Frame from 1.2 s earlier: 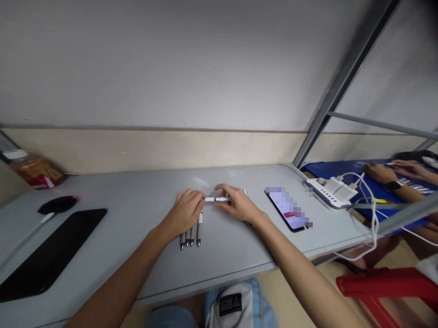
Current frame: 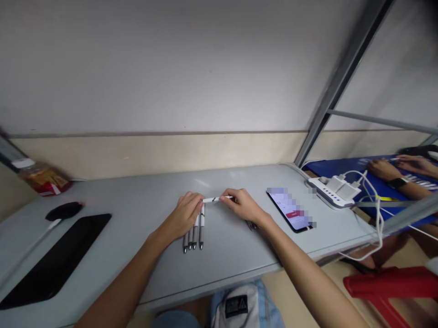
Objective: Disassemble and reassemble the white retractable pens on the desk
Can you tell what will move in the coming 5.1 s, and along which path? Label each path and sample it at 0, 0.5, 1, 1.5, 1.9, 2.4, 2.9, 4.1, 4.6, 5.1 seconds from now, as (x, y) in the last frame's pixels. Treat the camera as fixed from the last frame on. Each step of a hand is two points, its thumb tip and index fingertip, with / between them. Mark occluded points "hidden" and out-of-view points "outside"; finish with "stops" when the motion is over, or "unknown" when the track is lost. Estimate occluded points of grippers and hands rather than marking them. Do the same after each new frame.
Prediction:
white retractable pen with grey grip: (212, 200) (211, 200) (210, 197) (241, 183) (242, 185) (244, 179) (252, 180) (252, 205) (249, 192) (249, 192)
white retractable pen with grey grip: (202, 226) (202, 226) (202, 226) (202, 226) (202, 226) (202, 226) (202, 225) (203, 222) (205, 222) (210, 213)
left hand: (203, 203)/(205, 208) (202, 205)/(204, 211) (201, 204)/(202, 209) (200, 210)/(204, 202) (200, 209)/(204, 202) (203, 207)/(205, 203) (206, 211)/(208, 207) (209, 215)/(213, 213) (208, 216)/(213, 214) (209, 210)/(213, 207)
right hand: (222, 201)/(223, 201) (219, 205)/(217, 201) (220, 199)/(219, 210) (245, 175)/(241, 171) (244, 176)/(243, 171) (246, 173)/(244, 171) (251, 182)/(250, 179) (252, 195)/(248, 192) (247, 189)/(247, 184) (216, 204)/(213, 191)

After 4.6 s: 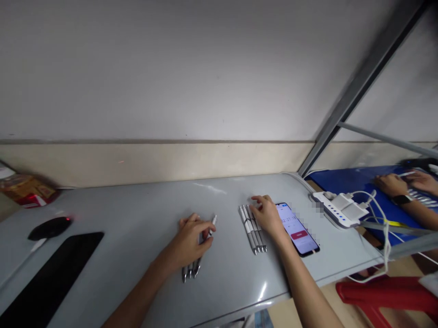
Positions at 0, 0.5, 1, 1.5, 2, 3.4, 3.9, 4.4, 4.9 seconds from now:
white retractable pen with grey grip: (207, 240) (213, 232) (215, 218) (215, 220) (215, 219) (211, 215) (214, 216) (215, 218) (220, 212)
left hand: (210, 237)/(216, 234) (212, 233)/(217, 229) (207, 222)/(210, 220) (207, 223)/(210, 223) (206, 223)/(210, 223) (201, 218)/(203, 221) (205, 221)/(207, 219) (204, 222)/(205, 226) (201, 221)/(210, 215)
right hand: (252, 205)/(251, 198) (220, 227)/(217, 212) (230, 211)/(231, 222) (226, 217)/(227, 230) (227, 214)/(229, 232) (229, 215)/(226, 210) (230, 214)/(226, 215) (230, 220)/(224, 218) (239, 210)/(231, 207)

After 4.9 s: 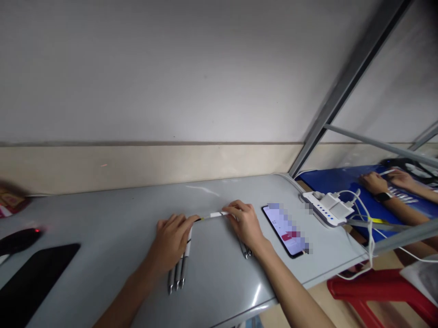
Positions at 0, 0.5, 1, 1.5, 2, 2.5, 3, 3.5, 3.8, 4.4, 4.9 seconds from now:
white retractable pen with grey grip: (211, 216) (207, 220) (205, 224) (205, 223) (204, 224) (205, 224) (203, 225) (205, 225) (205, 224) (203, 229) (221, 224)
left hand: (190, 227)/(200, 220) (192, 228)/(199, 223) (195, 229)/(198, 231) (194, 229)/(198, 229) (193, 229)/(198, 231) (193, 230)/(197, 229) (192, 230)/(197, 230) (193, 230)/(197, 230) (194, 230)/(199, 231) (187, 232)/(193, 238) (200, 237)/(207, 227)
right hand: (230, 214)/(222, 210) (225, 217)/(216, 214) (217, 222)/(213, 220) (220, 222)/(218, 222) (220, 224)/(219, 226) (219, 225)/(217, 221) (217, 228)/(216, 223) (220, 224)/(219, 228) (219, 226)/(216, 223) (215, 233)/(215, 234) (227, 211)/(227, 214)

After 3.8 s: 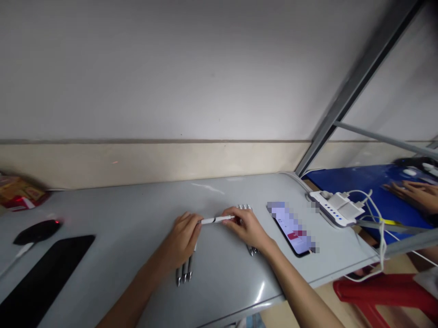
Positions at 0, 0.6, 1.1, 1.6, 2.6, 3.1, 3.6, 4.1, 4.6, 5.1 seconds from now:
white retractable pen with grey grip: (211, 220) (209, 225) (226, 220) (250, 220) (250, 223) (241, 217) (239, 230) (241, 235) (242, 242) (244, 250)
white retractable pen with grey grip: (191, 260) (191, 260) (191, 260) (191, 260) (191, 260) (195, 256) (196, 268) (192, 317) (192, 318) (202, 258)
left hand: (200, 225)/(205, 227) (193, 227)/(200, 233) (206, 232)/(213, 223) (205, 230)/(206, 224) (201, 228)/(197, 229) (203, 231)/(200, 232) (207, 236)/(209, 232) (210, 238)/(208, 239) (205, 232)/(209, 229) (207, 214)/(206, 212)
right hand: (225, 222)/(222, 219) (221, 229)/(220, 230) (233, 208)/(233, 211) (256, 194)/(252, 203) (256, 195)/(258, 211) (246, 198)/(236, 195) (228, 216)/(232, 209) (232, 220)/(235, 210) (217, 237)/(208, 219) (215, 213)/(216, 214)

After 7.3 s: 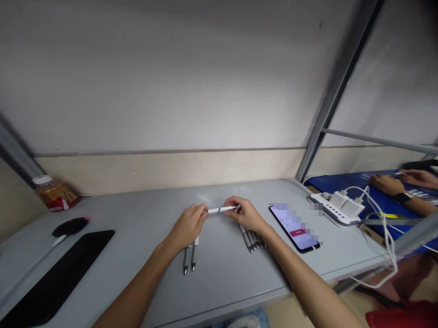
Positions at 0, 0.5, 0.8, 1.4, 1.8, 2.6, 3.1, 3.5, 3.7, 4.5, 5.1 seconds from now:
right hand: (226, 212)/(224, 208) (225, 213)/(222, 209) (224, 215)/(221, 210) (231, 213)/(225, 208) (235, 208)/(231, 205) (234, 207)/(229, 203) (231, 210)/(225, 207) (225, 214)/(223, 212) (224, 214)/(223, 213) (225, 210)/(226, 218) (227, 209)/(226, 212)

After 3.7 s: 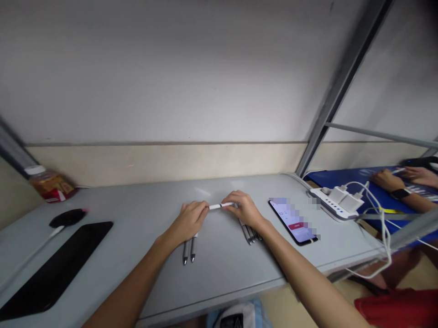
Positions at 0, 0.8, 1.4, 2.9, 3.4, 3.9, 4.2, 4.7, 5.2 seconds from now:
white retractable pen with grey grip: (216, 207) (214, 206) (214, 203) (213, 207) (236, 200) (244, 199) (243, 200) (238, 198) (235, 211)
white retractable pen with grey grip: (194, 242) (194, 242) (194, 242) (194, 242) (194, 242) (194, 242) (198, 231) stops
left hand: (208, 209)/(209, 214) (207, 208)/(208, 214) (207, 208)/(208, 213) (202, 208)/(203, 215) (204, 207)/(207, 207) (197, 217)/(196, 216) (203, 215)/(196, 217) (205, 215)/(200, 213) (205, 219)/(207, 209)
right hand: (224, 207)/(222, 206) (225, 203)/(226, 211) (227, 202)/(225, 205) (224, 205)/(229, 213) (238, 187)/(235, 191) (244, 184)/(242, 178) (242, 185)/(240, 179) (238, 186)/(234, 182) (228, 198)/(226, 189)

